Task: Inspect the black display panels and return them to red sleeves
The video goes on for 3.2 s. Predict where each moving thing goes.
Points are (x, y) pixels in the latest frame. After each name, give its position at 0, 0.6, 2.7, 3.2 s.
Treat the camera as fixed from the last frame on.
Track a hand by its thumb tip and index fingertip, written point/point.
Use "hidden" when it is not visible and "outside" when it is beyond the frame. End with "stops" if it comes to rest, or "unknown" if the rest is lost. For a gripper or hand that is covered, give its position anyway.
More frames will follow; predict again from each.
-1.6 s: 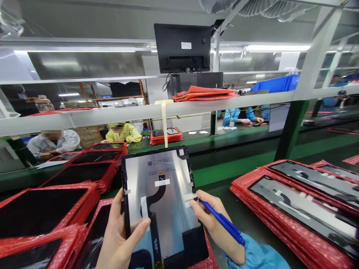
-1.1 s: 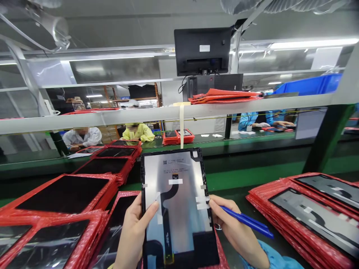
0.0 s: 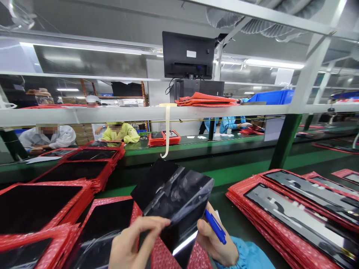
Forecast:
black display panel: (173, 205) (158, 203) (149, 225) (151, 223)
blue pen: (215, 226) (216, 220) (224, 250) (207, 253)
left hand: (157, 221)/(161, 227) (120, 201)/(120, 201) unknown
right hand: (198, 222)/(186, 189) (197, 204)/(188, 188) (187, 230)/(179, 230) (170, 267)/(175, 205)

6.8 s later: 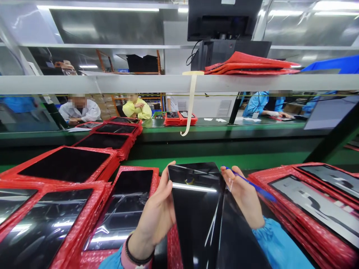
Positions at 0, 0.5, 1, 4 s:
black display panel: (199, 218) (199, 217) (202, 213) (136, 204)
blue pen: (251, 185) (250, 183) (253, 183) (224, 193)
red bubble-wrap sleeve: (174, 250) (174, 250) (174, 250) (136, 204)
left hand: (172, 179)/(169, 163) (178, 186)/(174, 164) (170, 180)/(178, 162) (124, 192)/(113, 182)
right hand: (230, 172)/(235, 170) (225, 173)/(230, 170) (233, 168)/(237, 170) (215, 191)/(215, 186)

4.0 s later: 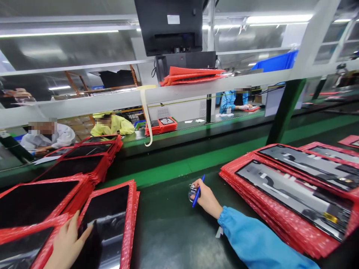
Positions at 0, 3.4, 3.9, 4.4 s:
black display panel: (105, 228) (95, 217) stops
black display panel: (292, 196) (292, 196) (186, 226) (192, 228)
blue pen: (199, 191) hidden hidden (225, 244)
red bubble-wrap sleeve: (109, 228) (96, 217) stops
metal tally counter: (193, 194) (200, 184) stops
left hand: (92, 218)/(81, 210) (151, 216)/(149, 217) (152, 243)/(154, 228) (174, 226)/(174, 204)

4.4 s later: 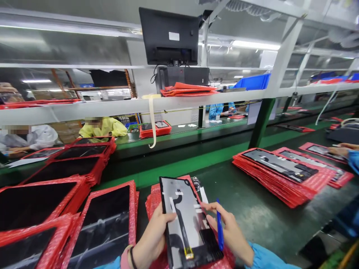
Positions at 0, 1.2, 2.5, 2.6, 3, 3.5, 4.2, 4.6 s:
black display panel: (188, 223) (166, 186) (170, 185) (170, 184) (171, 186) (169, 178) (175, 179) (172, 180)
blue pen: (219, 224) (225, 204) (223, 193) (222, 191) (219, 188) (213, 178) (215, 187) (214, 188)
left hand: (180, 213)/(177, 197) (154, 182)/(136, 171) (158, 186)/(139, 173) (159, 183)/(140, 171) (158, 180)/(145, 168) (154, 191)/(161, 185) (159, 193)/(162, 192) (141, 175)/(141, 176)
right hand: (208, 213)/(208, 213) (194, 186)/(209, 204) (194, 179)/(197, 185) (190, 178)/(194, 185) (190, 175)/(199, 185) (195, 166)/(185, 165) (202, 185)/(187, 168) (199, 185)/(187, 170)

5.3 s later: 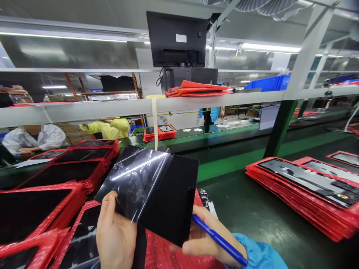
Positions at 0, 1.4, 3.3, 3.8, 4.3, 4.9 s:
black display panel: (154, 193) (158, 214) (183, 213) (184, 212) (178, 209) (175, 225)
blue pen: (220, 241) (219, 239) (232, 198) (225, 197) (226, 197) (232, 191)
left hand: (113, 194)/(118, 191) (116, 205)/(129, 205) unknown
right hand: (182, 257)/(170, 216) (182, 236)/(177, 202) (212, 193)/(219, 189) (207, 192)/(213, 187) (200, 187)/(209, 186) (212, 179)/(218, 180)

